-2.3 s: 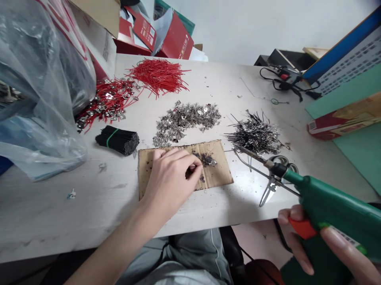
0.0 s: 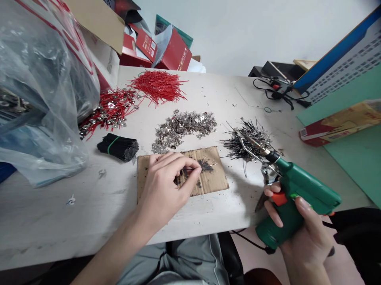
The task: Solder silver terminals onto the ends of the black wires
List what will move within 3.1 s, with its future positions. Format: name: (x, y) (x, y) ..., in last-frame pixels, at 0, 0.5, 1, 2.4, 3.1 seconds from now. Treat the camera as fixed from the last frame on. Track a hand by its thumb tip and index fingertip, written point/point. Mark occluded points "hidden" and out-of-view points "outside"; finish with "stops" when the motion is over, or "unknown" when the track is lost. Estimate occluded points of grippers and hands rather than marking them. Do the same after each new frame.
black wire with silver terminal: (205, 169) (205, 168) (204, 168) (204, 174) (205, 179)

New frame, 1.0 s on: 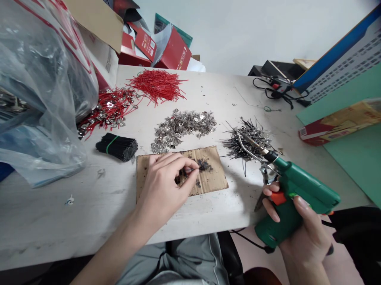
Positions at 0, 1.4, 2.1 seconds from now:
black wire with silver terminal: (204, 168) (204, 174) (204, 178)
left hand: (194, 169)/(195, 174) (194, 174)/(199, 180) (195, 172)/(200, 180)

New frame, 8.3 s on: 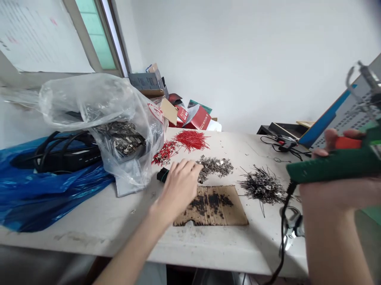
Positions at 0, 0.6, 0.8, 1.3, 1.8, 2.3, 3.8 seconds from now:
green soldering gun: (369, 146) (301, 140) (289, 141) (282, 143) (278, 143) (277, 143) (243, 155)
small silver terminal: hidden hidden hidden (195, 174) (196, 173) (197, 172) (221, 168)
left hand: (196, 177)/(203, 173) (194, 174)/(195, 177) (195, 173)/(196, 176) (193, 174)/(195, 177) (193, 174)/(196, 176) (194, 175)/(197, 174) (220, 171)/(217, 170)
right hand: outside/(354, 132) (302, 148)/(293, 141) (293, 148)/(283, 142) (285, 147)/(274, 144) (281, 147)/(272, 145) (280, 147)/(270, 145) (226, 167)/(226, 160)

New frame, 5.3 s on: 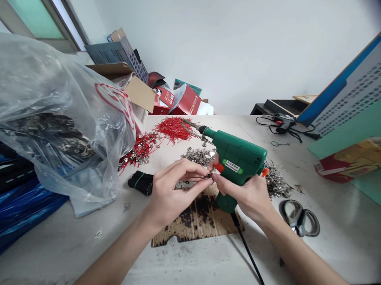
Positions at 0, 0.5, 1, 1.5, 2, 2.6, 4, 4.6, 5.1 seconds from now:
left hand: (210, 182)/(207, 176) (209, 181)/(207, 175) (205, 178)/(207, 173) (204, 175)/(208, 171) (204, 177)/(210, 171) (204, 177)/(212, 165) (205, 180)/(210, 163) (205, 180)/(206, 158) (207, 179)/(206, 157)

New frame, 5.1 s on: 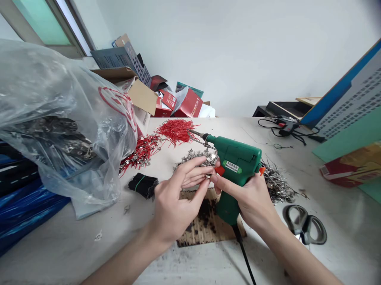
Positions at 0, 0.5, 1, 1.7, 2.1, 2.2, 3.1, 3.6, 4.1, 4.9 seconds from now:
left hand: (208, 183)/(206, 160) (209, 182)/(206, 163) (207, 179)/(205, 162) (209, 180)/(206, 165) (209, 182)/(206, 167) (208, 181)/(206, 168) (203, 183)/(205, 168) (206, 179)/(204, 166) (205, 179)/(205, 168) (205, 183)/(205, 172)

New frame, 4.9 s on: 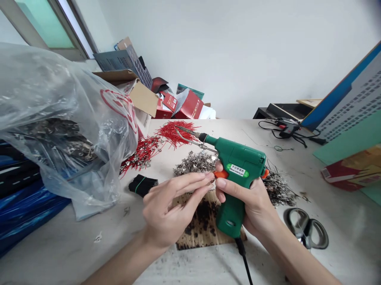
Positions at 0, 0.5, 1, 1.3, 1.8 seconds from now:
left hand: (205, 185)/(205, 175) (204, 184)/(205, 172) (205, 183)/(207, 168) (206, 183)/(210, 165) (207, 183)/(212, 165)

